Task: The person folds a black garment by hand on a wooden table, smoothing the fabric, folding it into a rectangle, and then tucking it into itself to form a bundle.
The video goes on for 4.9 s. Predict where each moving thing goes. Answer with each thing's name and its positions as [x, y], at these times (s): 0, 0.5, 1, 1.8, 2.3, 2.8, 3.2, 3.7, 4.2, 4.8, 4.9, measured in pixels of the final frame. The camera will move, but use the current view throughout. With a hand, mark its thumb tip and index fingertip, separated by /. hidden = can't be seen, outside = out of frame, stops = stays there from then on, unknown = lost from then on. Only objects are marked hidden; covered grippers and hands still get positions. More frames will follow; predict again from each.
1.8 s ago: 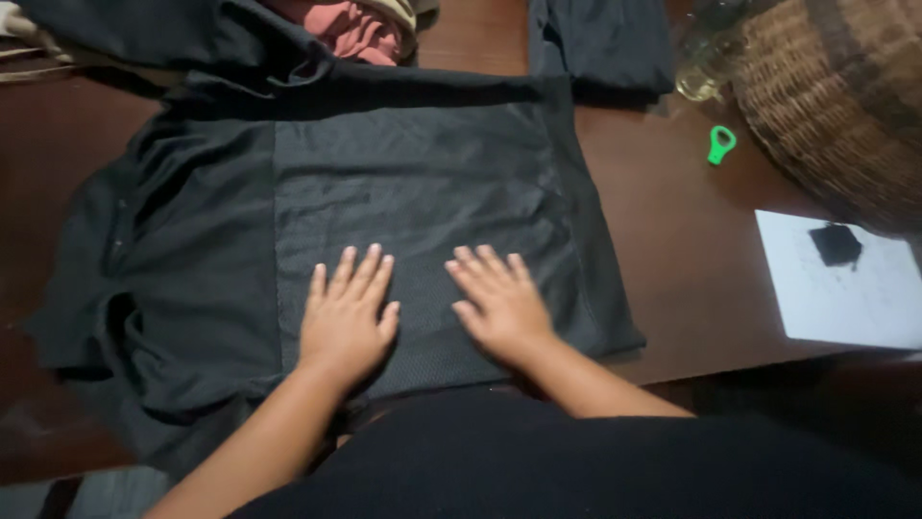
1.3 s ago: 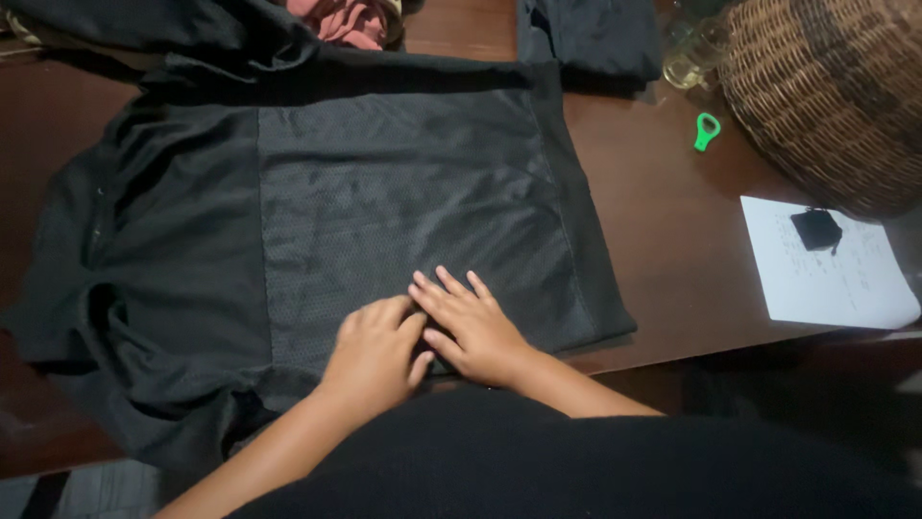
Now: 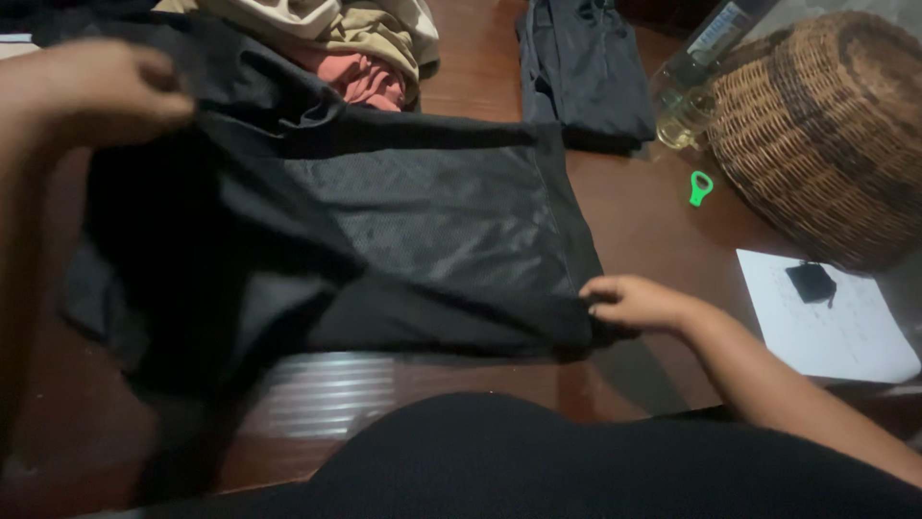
black long-sleeved jacket: [324, 238] [346, 229] [347, 231] [347, 248] [340, 249] [342, 239] [341, 250] stops
left hand: [183, 117]/[179, 96] [235, 222]/[193, 188] [185, 281]/[170, 282] [200, 259]/[172, 259] [287, 250]/[289, 214] [191, 196]/[201, 158] [298, 281]/[301, 237] [179, 299]/[134, 295] [171, 309]/[140, 287] [406, 308]/[389, 260] [405, 308]/[389, 260]
right hand: [595, 315]/[582, 309] [606, 269]/[607, 255] [616, 272]/[614, 275] [601, 241]/[604, 235] [598, 239]/[592, 235] [614, 220]/[614, 213] [599, 239]/[612, 227] [606, 239]/[614, 240] [593, 234]/[610, 222] [460, 276]/[457, 240] [506, 258]/[508, 222]

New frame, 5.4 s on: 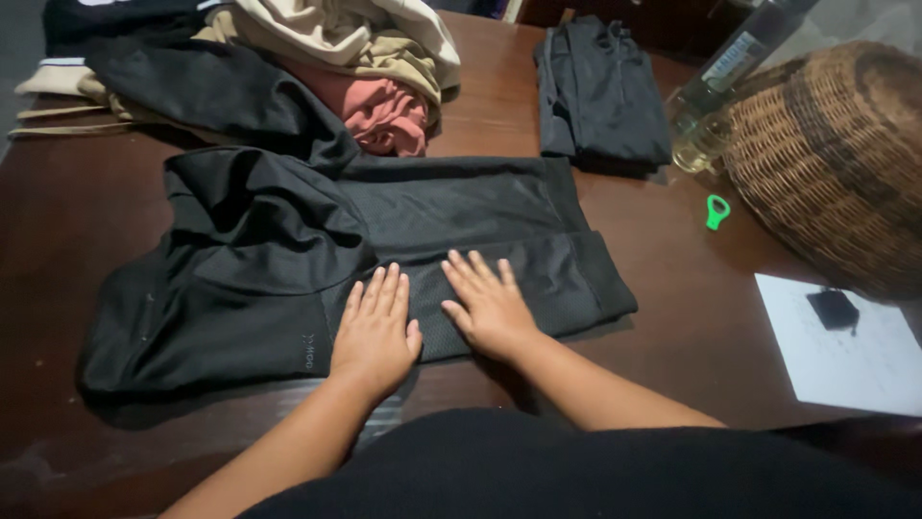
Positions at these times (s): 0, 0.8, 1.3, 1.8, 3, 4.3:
left hand: [414, 324]/[399, 274] [170, 180]/[145, 173] [284, 67]/[283, 82] [323, 47]/[320, 61] [289, 205]/[374, 223] [196, 209]/[222, 206]
right hand: [444, 306]/[445, 262] [514, 277]/[517, 243] [414, 225]/[442, 140] [373, 58]/[358, 59] [407, 180]/[396, 166] [621, 155]/[573, 151]

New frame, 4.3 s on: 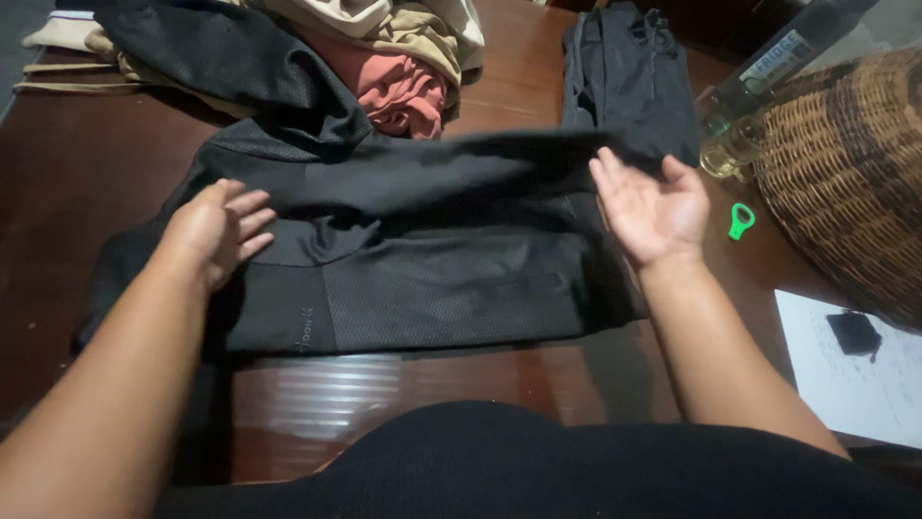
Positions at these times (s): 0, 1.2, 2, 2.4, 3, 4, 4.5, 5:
black long-sleeved jacket: [363, 242] [350, 253] [353, 250] [352, 246] [356, 260] [348, 253] [355, 261] [358, 260]
left hand: [223, 182]/[248, 181] [374, 234]/[366, 234] [387, 271]/[388, 263] [391, 272]/[396, 237] [360, 237]/[321, 187] [280, 221]/[266, 193] [355, 250]/[319, 205] [343, 256]/[345, 223]
right hand: [660, 164]/[609, 157] [413, 205]/[422, 224] [497, 105]/[482, 112] [555, 4]/[526, 2] [575, 139]/[619, 140] [429, 156]/[419, 117] [449, 177]/[443, 142] [516, 134]/[527, 140]

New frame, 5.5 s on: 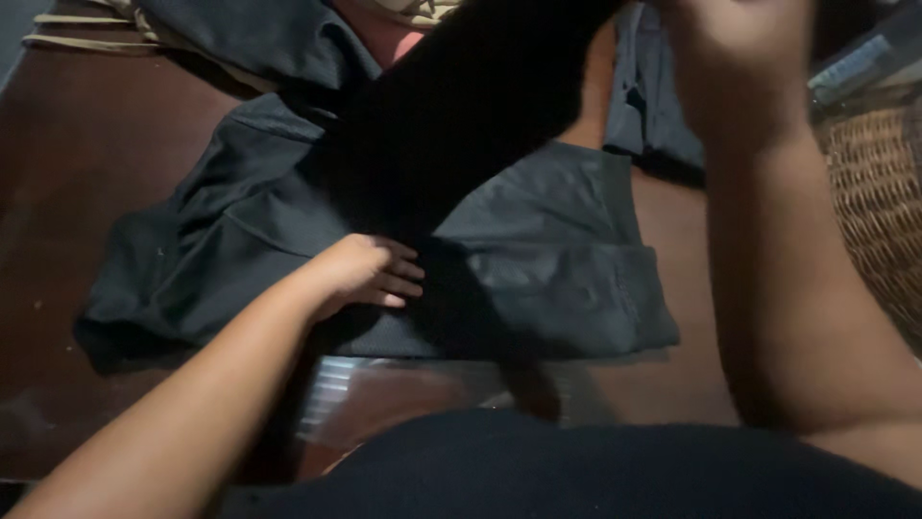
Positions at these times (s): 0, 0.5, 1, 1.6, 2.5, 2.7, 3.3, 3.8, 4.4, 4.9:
black long-sleeved jacket: [375, 238] [390, 242] [383, 243] [385, 236] [388, 236] [389, 239] [392, 237] [401, 242] [401, 242] [385, 235]
left hand: [392, 259]/[413, 257] [395, 220]/[426, 226] [367, 207]/[419, 209] [300, 214]/[374, 207] [269, 271]/[209, 238] [335, 305]/[344, 241] [308, 289]/[349, 243] [329, 313]/[366, 257] [379, 258]/[387, 234] [454, 231]/[451, 226]
right hand: [674, 3]/[653, 24] [648, 309]/[629, 323] [575, 335]/[591, 309] [655, 288]/[640, 264] [539, 302]/[545, 270] [521, 319]/[526, 283] [549, 311]/[548, 267] [526, 298]/[500, 256] [618, 328]/[604, 288] [617, 346]/[596, 303]

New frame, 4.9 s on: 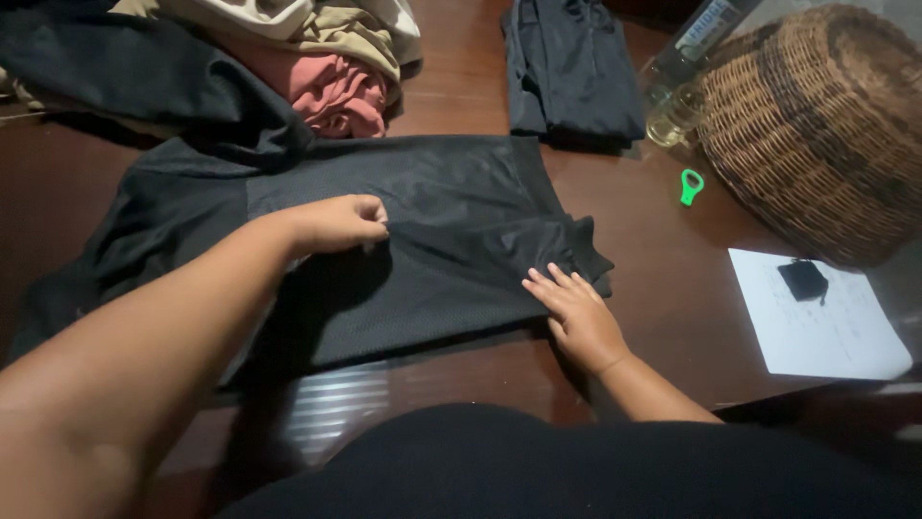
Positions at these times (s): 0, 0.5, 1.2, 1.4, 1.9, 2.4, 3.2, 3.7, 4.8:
left hand: [382, 240]/[379, 235] [372, 220]/[360, 219] [333, 245]/[350, 225] [328, 246]/[342, 233] [370, 280]/[369, 236] [292, 353]/[292, 286] [233, 374]/[242, 315] [386, 306]/[378, 257] [384, 303]/[379, 253]
right hand: [554, 316]/[526, 280] [554, 321]/[528, 287] [554, 227]/[557, 224] [544, 218]/[547, 201] [454, 276]/[456, 235] [474, 340]/[467, 283] [532, 331]/[503, 289] [478, 282]/[470, 244] [558, 242]/[571, 206]

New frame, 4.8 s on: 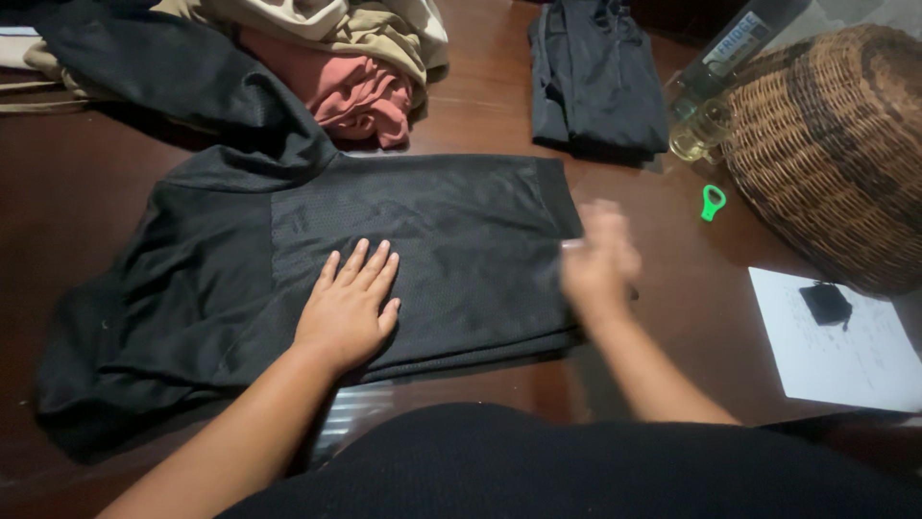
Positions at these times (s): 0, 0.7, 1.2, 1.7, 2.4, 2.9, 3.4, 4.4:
black long-sleeved jacket: [331, 271] [331, 271] [331, 271] [331, 277] [331, 274] [322, 266] [325, 301] [341, 313]
left hand: [395, 304]/[392, 254] [379, 255]/[371, 218] [284, 244]/[271, 205] [209, 122]/[168, 128] [141, 67]/[155, 76] [98, 38]/[125, 23] [74, 286]/[109, 252] [174, 231]/[132, 283]
right hand: [570, 249]/[583, 213] [432, 247]/[423, 214] [490, 208]/[491, 176] [489, 210]/[491, 178] [489, 206]/[491, 175] [507, 184]/[494, 161] [573, 205]/[567, 186] [546, 239]/[537, 221]

